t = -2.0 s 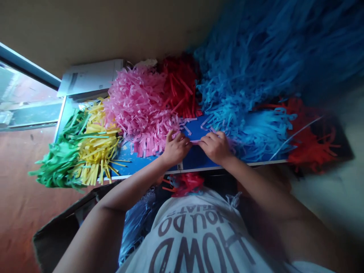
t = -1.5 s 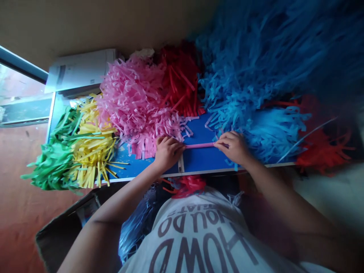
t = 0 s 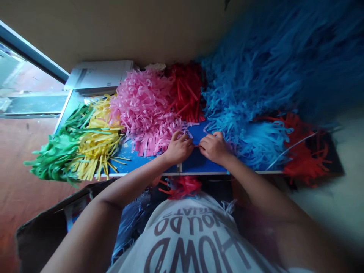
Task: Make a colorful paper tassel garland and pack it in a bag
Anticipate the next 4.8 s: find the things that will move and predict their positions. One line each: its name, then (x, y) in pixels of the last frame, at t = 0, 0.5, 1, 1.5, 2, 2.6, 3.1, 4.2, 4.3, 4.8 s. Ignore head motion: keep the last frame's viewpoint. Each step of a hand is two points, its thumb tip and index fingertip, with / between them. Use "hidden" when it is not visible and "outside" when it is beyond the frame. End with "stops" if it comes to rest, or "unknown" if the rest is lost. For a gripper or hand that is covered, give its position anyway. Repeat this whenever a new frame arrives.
pink tissue paper tassel: (197, 146) (197, 150) (198, 151) (199, 151) (197, 149) (188, 176) (187, 161) (185, 167) (187, 169) (190, 164)
left hand: (193, 145)/(191, 148) (186, 151)/(188, 152) (187, 150)/(185, 151) (193, 152)/(192, 153) (193, 151)/(195, 152) (191, 157)/(192, 158) (188, 151)/(190, 150) (192, 155)/(193, 155) (194, 156)/(194, 158) (194, 158)/(194, 159)
right hand: (199, 145)/(200, 147) (207, 149)/(209, 152) (210, 149)/(212, 151) (206, 149)/(205, 150) (200, 148)/(200, 152) (193, 155)/(197, 154) (188, 146)/(192, 151) (198, 153)/(199, 149) (199, 155)/(202, 150) (199, 157)/(203, 156)

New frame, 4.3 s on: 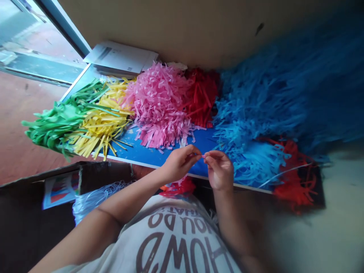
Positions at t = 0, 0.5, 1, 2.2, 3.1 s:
pink tissue paper tassel: (191, 167) (194, 163) (197, 164) (196, 174) (190, 174)
thin white string: (283, 172) (283, 172) (283, 172) (283, 172) (289, 183)
left hand: (200, 157)/(200, 159) (200, 158)/(199, 159) (201, 161)/(203, 162) (212, 165)/(211, 165) (209, 158)/(203, 157)
right hand: (206, 157)/(209, 153) (205, 159)/(208, 159) (206, 161)/(208, 162) (213, 166)/(210, 167) (330, 166)/(315, 163)

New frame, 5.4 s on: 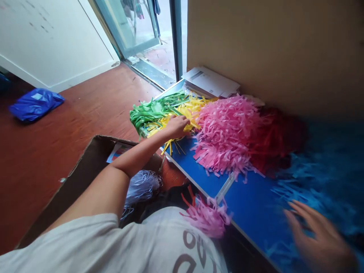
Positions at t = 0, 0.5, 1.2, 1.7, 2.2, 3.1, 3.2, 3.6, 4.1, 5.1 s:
yellow tissue paper tassel: hidden (177, 125) (185, 121) (188, 122) (188, 120) (183, 110) (183, 104) (217, 89) (259, 181) (253, 197)
left hand: (190, 131)/(190, 124) (178, 124)/(177, 124) (188, 120)/(185, 126) (185, 124)/(183, 124) (184, 124)/(183, 123) (179, 87)/(180, 88) (179, 76)/(180, 76) (211, 79)/(217, 79) (242, 184)/(258, 189) (238, 192)/(241, 196)
right hand: (286, 209)/(285, 200) (193, 138)/(191, 133) (190, 122)/(190, 120) (189, 127)/(191, 125) (193, 120)/(195, 124) (177, 135)/(185, 127) (177, 134)/(186, 127) (198, 118)/(194, 112) (278, 193)/(284, 188) (262, 214)/(255, 212)

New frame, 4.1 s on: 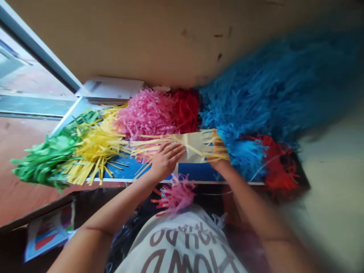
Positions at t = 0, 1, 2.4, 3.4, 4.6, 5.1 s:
yellow tissue paper tassel: (188, 147) (195, 160) (196, 161) (198, 159) (197, 157) (197, 156)
left hand: (177, 158)/(187, 153) (184, 165)/(189, 165) (185, 159)/(186, 159) (193, 164)/(191, 164) (187, 155)/(187, 155) (192, 157)/(191, 159)
right hand: (203, 146)/(204, 140) (205, 166)/(202, 168) (202, 157)/(206, 161) (203, 160)/(203, 163) (204, 152)/(206, 153) (199, 156)/(200, 158)

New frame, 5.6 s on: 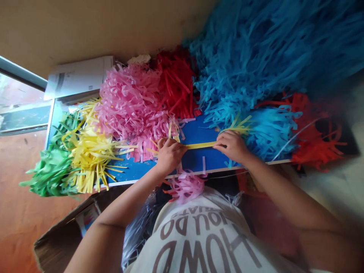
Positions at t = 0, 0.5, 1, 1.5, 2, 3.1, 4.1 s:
yellow tissue paper tassel: (200, 146) (200, 145) (198, 144) (198, 145) (200, 147) (198, 144) (176, 179)
left hand: (185, 148)/(187, 149) (186, 145)/(184, 149) (191, 148)/(192, 148) (192, 146)/(191, 148) (188, 149)/(187, 150) (197, 147)/(196, 147) (181, 164)/(185, 161)
right hand: (214, 144)/(216, 147) (214, 141)/(216, 145) (206, 143)/(207, 149) (203, 143)/(203, 146) (213, 143)/(214, 146) (199, 144)/(202, 147) (179, 161)/(187, 155)

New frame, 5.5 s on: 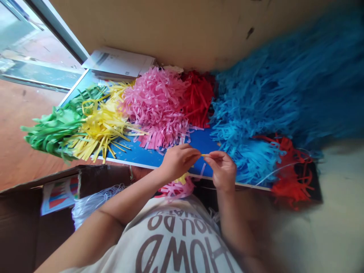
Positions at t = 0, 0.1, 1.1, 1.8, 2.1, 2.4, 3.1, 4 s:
yellow tissue paper tassel: (193, 163) (193, 164) (194, 164) (199, 169) (204, 173) (199, 172) (199, 173) (188, 179)
thin white string: (276, 171) (276, 171) (276, 171) (273, 167) (270, 169) (277, 172) (269, 181) (200, 176)
left hand: (200, 155)/(201, 155) (200, 157)/(201, 157) (203, 157)/(202, 157) (210, 165)/(212, 165) (213, 165)/(216, 165) (214, 160)/(205, 160) (214, 159)/(204, 160) (205, 165)/(199, 165)
right hand: (205, 157)/(209, 155) (206, 157)/(210, 157) (207, 159)/(209, 156) (320, 154)/(316, 152) (319, 151)/(315, 150) (339, 153)/(334, 150) (281, 160)/(275, 160) (203, 168)/(203, 173)

